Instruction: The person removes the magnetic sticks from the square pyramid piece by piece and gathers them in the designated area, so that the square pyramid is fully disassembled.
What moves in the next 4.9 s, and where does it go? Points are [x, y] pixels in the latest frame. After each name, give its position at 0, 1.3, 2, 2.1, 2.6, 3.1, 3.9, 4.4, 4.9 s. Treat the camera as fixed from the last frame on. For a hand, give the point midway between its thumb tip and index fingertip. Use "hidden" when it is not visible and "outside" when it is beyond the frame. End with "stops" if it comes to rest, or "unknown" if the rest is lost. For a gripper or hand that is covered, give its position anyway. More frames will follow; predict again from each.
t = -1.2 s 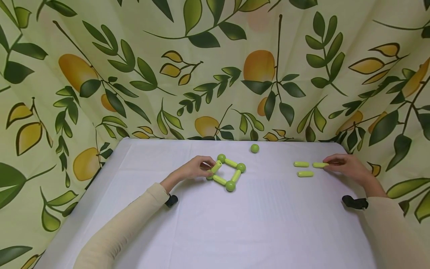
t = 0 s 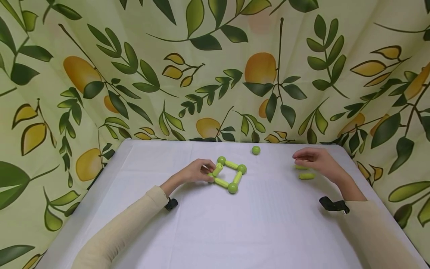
lime green magnetic stick: [218, 170] [218, 169] [217, 171] [217, 171] [217, 171] [218, 171] [229, 167] [259, 176] [281, 177]
right hand: [298, 161] [241, 169] [224, 170] [223, 170] [222, 171] [222, 172] [233, 168] [265, 178] [289, 178]

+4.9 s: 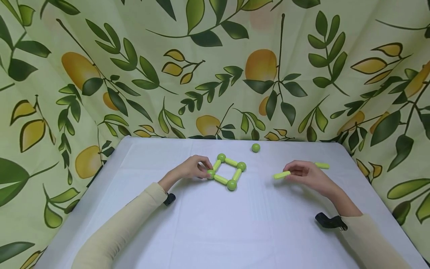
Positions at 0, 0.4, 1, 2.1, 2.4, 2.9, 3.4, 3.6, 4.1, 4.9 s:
lime green magnetic stick: [282, 175] [298, 177] [324, 177] [329, 178] stops
left hand: [212, 175] [212, 175] [212, 175] [212, 175] [212, 175] [212, 175] [213, 177] [215, 180] [222, 172] [243, 163]
right hand: [289, 176] [306, 179] [332, 180] [338, 180] [338, 178] [325, 169] [290, 167] [277, 170] [256, 176] [247, 177]

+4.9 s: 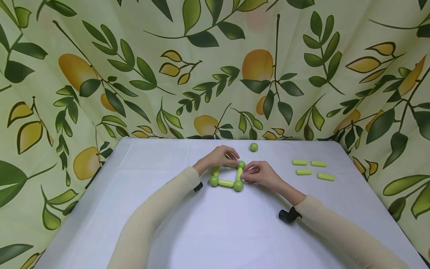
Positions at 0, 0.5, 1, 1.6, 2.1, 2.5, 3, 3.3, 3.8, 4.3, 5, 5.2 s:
lime green magnetic stick: [239, 174] [240, 174] [240, 173] [240, 174] [240, 173] [244, 171] [250, 172] [258, 172] [280, 172] [301, 179] [310, 187] [311, 187]
right hand: [245, 176] [243, 177] [243, 177] [243, 176] [243, 178] [245, 177] [253, 177] [262, 177] [284, 176] [306, 183] [315, 191] [316, 191]

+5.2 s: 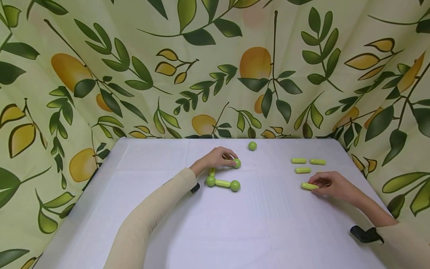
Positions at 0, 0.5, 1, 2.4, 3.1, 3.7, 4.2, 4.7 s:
left hand: [239, 162] [239, 163] [239, 163] [225, 165] stops
right hand: [315, 190] [315, 189] [316, 184] [260, 169] [241, 162] [233, 165] stops

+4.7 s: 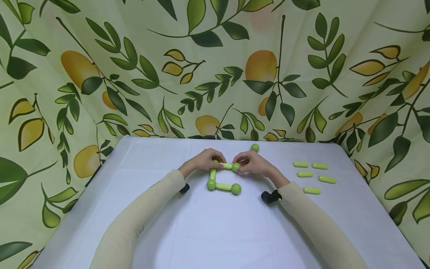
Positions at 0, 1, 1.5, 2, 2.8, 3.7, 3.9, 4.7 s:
green magnetic ball: [236, 167] [239, 168] [239, 166] [246, 165] [264, 160] [268, 149] stops
right hand: [237, 169] [240, 169] [240, 168] [247, 167] [266, 161] [270, 149] [270, 149] [275, 147]

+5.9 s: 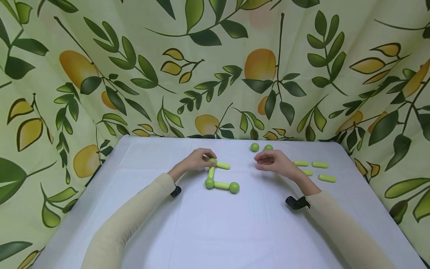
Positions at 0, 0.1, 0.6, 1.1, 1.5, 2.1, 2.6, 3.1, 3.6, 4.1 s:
lime green magnetic stick: [223, 166] [223, 166] [225, 168] [225, 167] [225, 167] [225, 166] [231, 163] [258, 163] [284, 167] [313, 175]
right hand: [259, 165] [255, 165] [236, 166] [227, 170] [226, 170] [226, 168] [233, 165] [262, 166] [288, 170] [319, 178]

